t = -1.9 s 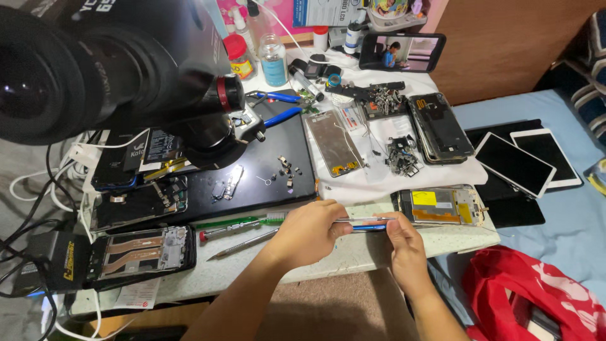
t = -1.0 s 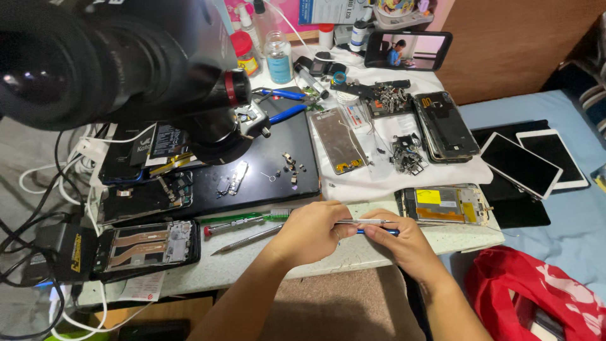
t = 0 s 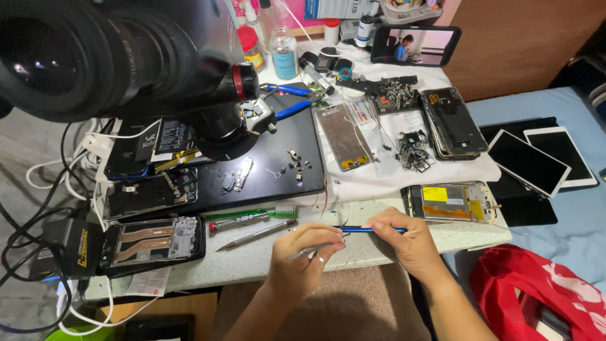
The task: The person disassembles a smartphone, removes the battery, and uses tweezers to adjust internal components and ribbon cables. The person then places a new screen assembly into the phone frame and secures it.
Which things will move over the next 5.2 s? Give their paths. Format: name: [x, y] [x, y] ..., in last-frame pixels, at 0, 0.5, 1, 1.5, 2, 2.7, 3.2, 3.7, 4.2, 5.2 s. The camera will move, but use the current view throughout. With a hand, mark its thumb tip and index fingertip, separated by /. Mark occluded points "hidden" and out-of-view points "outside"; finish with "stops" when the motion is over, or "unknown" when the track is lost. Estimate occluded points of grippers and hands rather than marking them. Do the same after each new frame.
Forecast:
blue smartphone frame: [356, 230] [356, 229] [363, 228] [363, 228] [360, 219] [362, 221] [365, 227] [366, 230] [366, 238] [354, 221]
slim metal precision knife: [311, 250] [313, 260] [311, 256] [312, 256] [316, 227] [320, 203] [324, 200] [325, 203] [322, 232] [308, 255]
left hand: [342, 248]/[337, 239] [337, 250]/[339, 243] [339, 244]/[341, 241] [341, 243]/[342, 239] [345, 223]/[340, 214] [345, 210]/[338, 208] [348, 211]/[340, 210] [350, 217]/[343, 214] [346, 237]/[342, 234] [339, 244]/[333, 238]
right hand: [375, 226]/[368, 229] [375, 227]/[369, 230] [372, 242]/[368, 233] [373, 240]/[368, 233] [395, 217]/[371, 223] [392, 221]/[369, 224] [374, 241]/[369, 231] [376, 240]/[372, 232] [375, 248]/[374, 239] [374, 241]/[383, 236]

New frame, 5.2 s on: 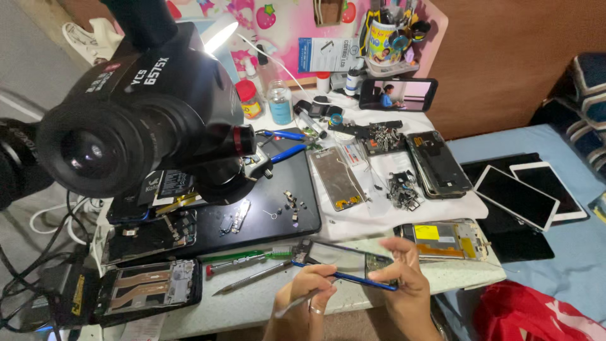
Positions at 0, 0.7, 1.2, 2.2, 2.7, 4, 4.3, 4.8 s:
blue smartphone frame: [345, 262] [332, 251] [335, 252] [333, 257] [322, 260] [329, 261] [323, 266] [317, 264]
slim metal precision knife: [301, 299] [323, 302] [327, 305] [306, 292] [321, 276] [305, 291] [260, 281] [247, 291]
left hand: [331, 287]/[325, 281] [327, 305]/[327, 296] [331, 311]/[329, 299] [322, 281]/[318, 274] [327, 270]/[327, 261] [323, 275]/[316, 272] [281, 263]/[273, 262] [262, 272]/[261, 271]
right hand: [366, 281]/[373, 276] [376, 250]/[364, 210] [378, 256]/[369, 212] [367, 254]/[358, 217] [353, 247]/[345, 229] [359, 247]/[353, 233] [344, 251]/[345, 236] [337, 253]/[345, 240]

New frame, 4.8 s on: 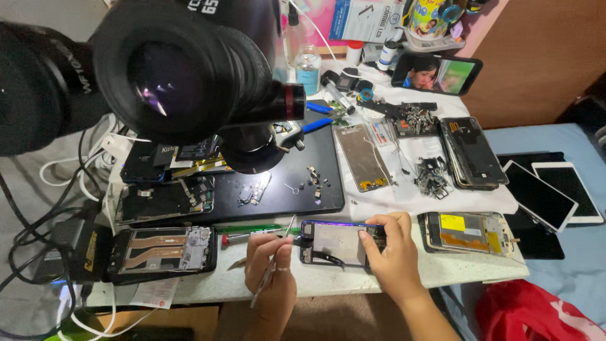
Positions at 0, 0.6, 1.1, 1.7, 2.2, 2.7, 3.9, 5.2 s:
blue smartphone frame: [341, 244] [342, 251] [354, 255] [370, 252] [375, 256] [370, 245] [368, 237] [356, 250]
slim metal precision knife: [272, 263] [279, 256] [328, 231] [341, 240] [342, 250] [312, 238] hidden [287, 255]
left hand: [289, 246]/[287, 245] [320, 249]/[318, 239] [349, 239]/[346, 236] [362, 246]/[359, 242] [368, 252]/[363, 245] [333, 238]/[332, 234] [388, 275]/[374, 245] [321, 246]/[329, 253]
right hand: [363, 235]/[373, 224] [367, 246]/[378, 236] [366, 257]/[377, 248] [369, 252]/[378, 243] [375, 256]/[381, 250] [390, 250]/[390, 247] [375, 232]/[372, 232] [370, 255]/[369, 251]

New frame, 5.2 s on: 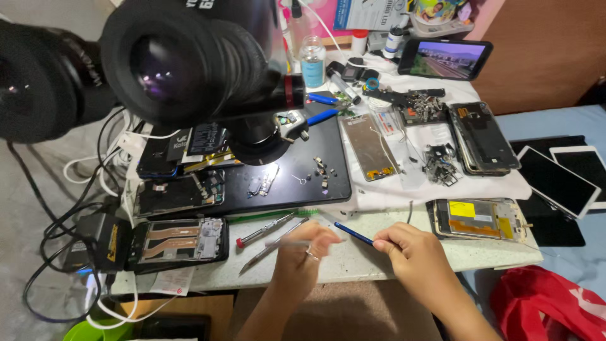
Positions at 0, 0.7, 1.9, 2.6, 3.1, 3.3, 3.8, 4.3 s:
blue smartphone frame: [365, 239] [366, 241] [367, 240] [368, 226] [374, 224] stops
slim metal precision knife: [295, 244] [320, 257] [324, 232] [304, 241] [338, 208] [337, 210] [344, 225] [360, 263]
left hand: [329, 235]/[337, 242] [350, 255]/[351, 251] [336, 250]/[322, 215] [321, 239]/[327, 223] [351, 209]/[352, 209] [347, 210]/[349, 211] [363, 224]/[363, 222] [379, 251]/[376, 244]
right hand: [379, 243]/[378, 239] [378, 242]/[379, 238] [378, 245]/[380, 242] [384, 227]/[389, 225] [383, 222]/[382, 221] stops

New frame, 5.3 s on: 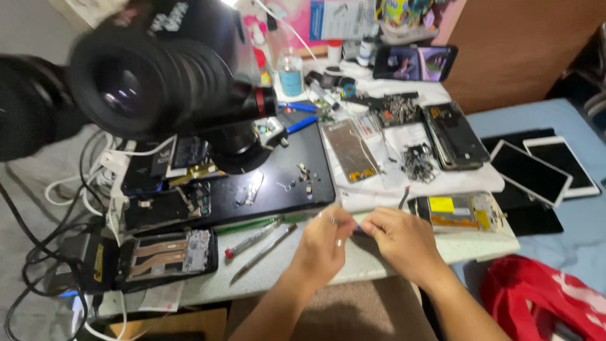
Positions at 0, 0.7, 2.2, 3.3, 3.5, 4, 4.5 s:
blue smartphone frame: [360, 231] hidden [370, 225] [362, 222] [363, 222] [369, 217] [354, 229]
slim metal precision knife: [338, 223] hidden [315, 188] [327, 197] [329, 195] [312, 209] [312, 207]
left hand: [349, 226]/[348, 221] [350, 240]/[359, 230] [332, 192]/[330, 195] [349, 212]/[329, 207] [348, 211]/[330, 208] [330, 224]/[314, 215] [327, 212]/[330, 211]
right hand: [364, 225]/[367, 227] [365, 227]/[366, 230] [395, 209]/[396, 195] [380, 211]/[386, 200] [371, 213]/[386, 202] [389, 206]/[396, 198] [365, 220]/[361, 221]

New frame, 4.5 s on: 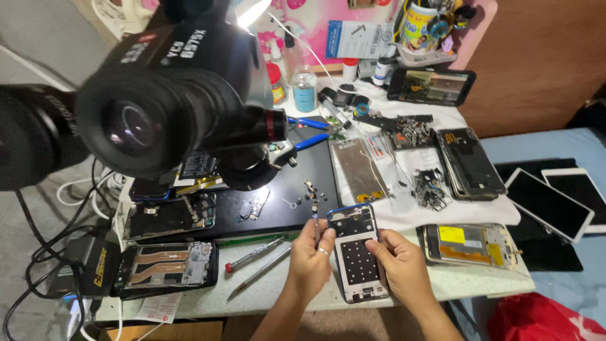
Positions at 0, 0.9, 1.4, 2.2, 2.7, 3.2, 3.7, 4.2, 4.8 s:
blue smartphone frame: [358, 254] [355, 253] [356, 260] [354, 256] [362, 240] [359, 247] [354, 256] [356, 256] [359, 260]
slim metal precision knife: [316, 227] [324, 236] [327, 243] [328, 243] [302, 241] [315, 239] stops
left hand: [331, 234]/[334, 233] [342, 246]/[340, 226] [346, 250]/[339, 233] [347, 245]/[339, 231] [331, 242]/[324, 241] [336, 240]/[337, 237] [330, 239]/[331, 243] [331, 238]/[332, 243] [334, 242]/[332, 250]
right hand: [370, 246]/[366, 246] [375, 242]/[367, 243] [365, 241]/[376, 258] [372, 236]/[368, 228] [368, 251]/[370, 229] [366, 256]/[367, 233] [354, 269]/[364, 228] [355, 269]/[367, 229] [383, 247]/[371, 231]

